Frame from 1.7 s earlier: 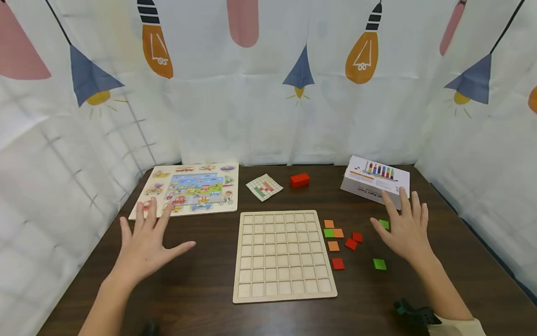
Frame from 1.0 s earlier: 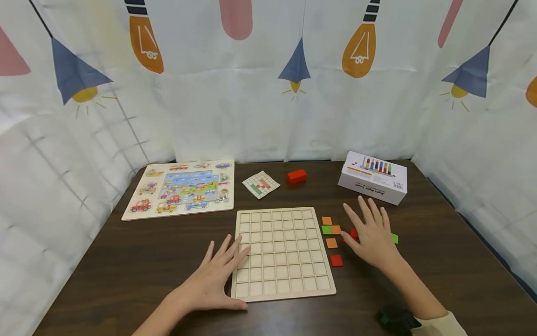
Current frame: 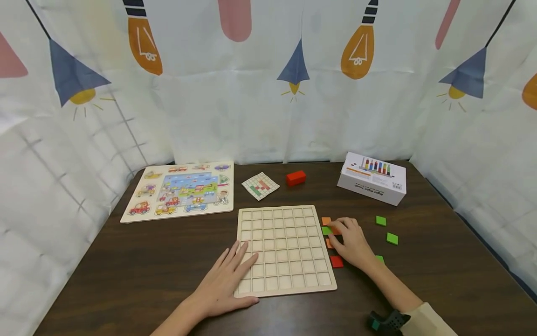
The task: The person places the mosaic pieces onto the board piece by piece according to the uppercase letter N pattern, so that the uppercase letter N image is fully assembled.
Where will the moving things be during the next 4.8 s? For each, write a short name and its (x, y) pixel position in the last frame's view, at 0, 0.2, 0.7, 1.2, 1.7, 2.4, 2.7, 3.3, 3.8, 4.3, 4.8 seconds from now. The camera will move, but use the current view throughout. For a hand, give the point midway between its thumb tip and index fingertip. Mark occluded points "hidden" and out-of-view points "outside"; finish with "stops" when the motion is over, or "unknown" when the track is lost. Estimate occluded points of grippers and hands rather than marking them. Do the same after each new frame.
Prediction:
green square tile: (326, 231) (326, 231) (326, 231) (327, 227) (328, 228) (328, 225) (322, 222) (296, 224) (271, 229) (261, 231) (258, 231)
right hand: (322, 233) (323, 233) (323, 232) (322, 230) (322, 232) (322, 230) (317, 228) (289, 230) (264, 234) (253, 236) (251, 237)

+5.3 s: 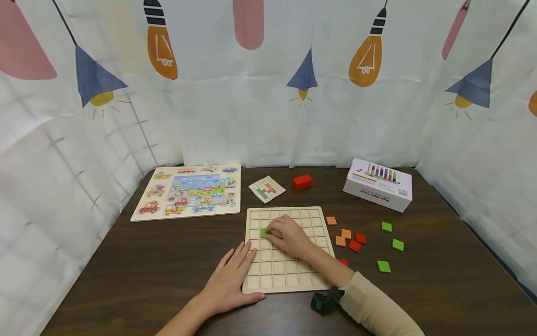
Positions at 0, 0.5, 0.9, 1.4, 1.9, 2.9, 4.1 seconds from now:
green square tile: (387, 227) (387, 227) (387, 227) (387, 227) (387, 227) (387, 226) (369, 224)
right hand: (257, 237) (258, 237) (266, 233) (298, 226) (347, 218) (380, 229) (362, 226)

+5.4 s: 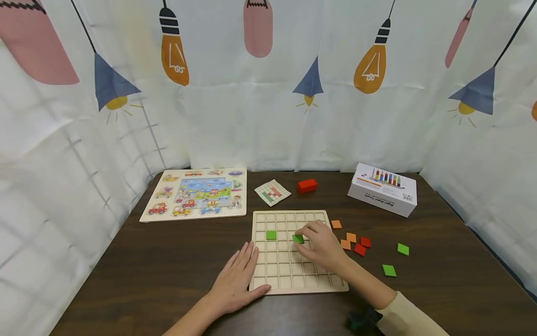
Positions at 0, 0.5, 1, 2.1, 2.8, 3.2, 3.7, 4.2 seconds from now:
green square tile: (298, 239) (275, 244) stops
right hand: (287, 244) (264, 249) (260, 249) (264, 247) (297, 236) (329, 231) (369, 235) (392, 246)

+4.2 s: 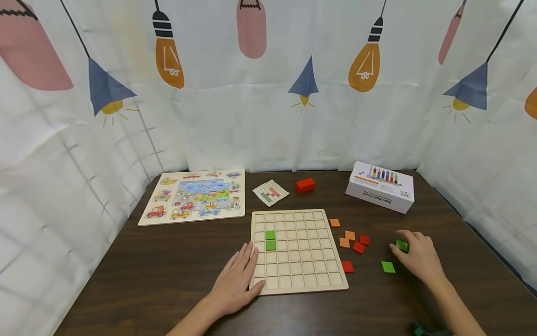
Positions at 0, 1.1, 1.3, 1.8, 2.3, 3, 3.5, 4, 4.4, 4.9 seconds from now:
green square tile: (402, 245) (396, 245) (394, 244) (378, 238) (353, 235) (316, 237) (298, 241) (281, 250) (273, 255) (272, 255)
right hand: (390, 243) (389, 248) (387, 246) (371, 240) (345, 237) (307, 240) (287, 244) (270, 254) (262, 259) (260, 259)

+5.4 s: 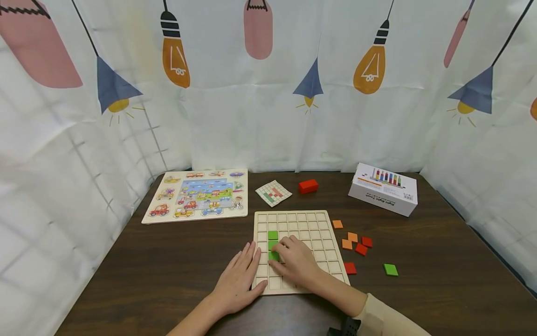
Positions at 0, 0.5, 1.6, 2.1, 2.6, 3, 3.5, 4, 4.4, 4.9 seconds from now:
right hand: (262, 260) (268, 256) (330, 246) (365, 251) (383, 265) (384, 274) (383, 274) (383, 273) (381, 270) (372, 268)

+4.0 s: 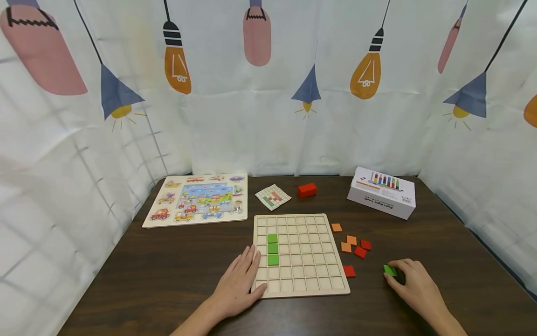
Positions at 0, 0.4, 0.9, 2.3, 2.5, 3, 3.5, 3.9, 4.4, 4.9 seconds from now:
green square tile: (390, 271) (389, 269) (382, 267) (313, 261) (305, 261) (285, 261) (274, 269) stops
right hand: (382, 276) (380, 273) (371, 270) (302, 266) (293, 266) (273, 266) (262, 275) (261, 277) (262, 277) (269, 271)

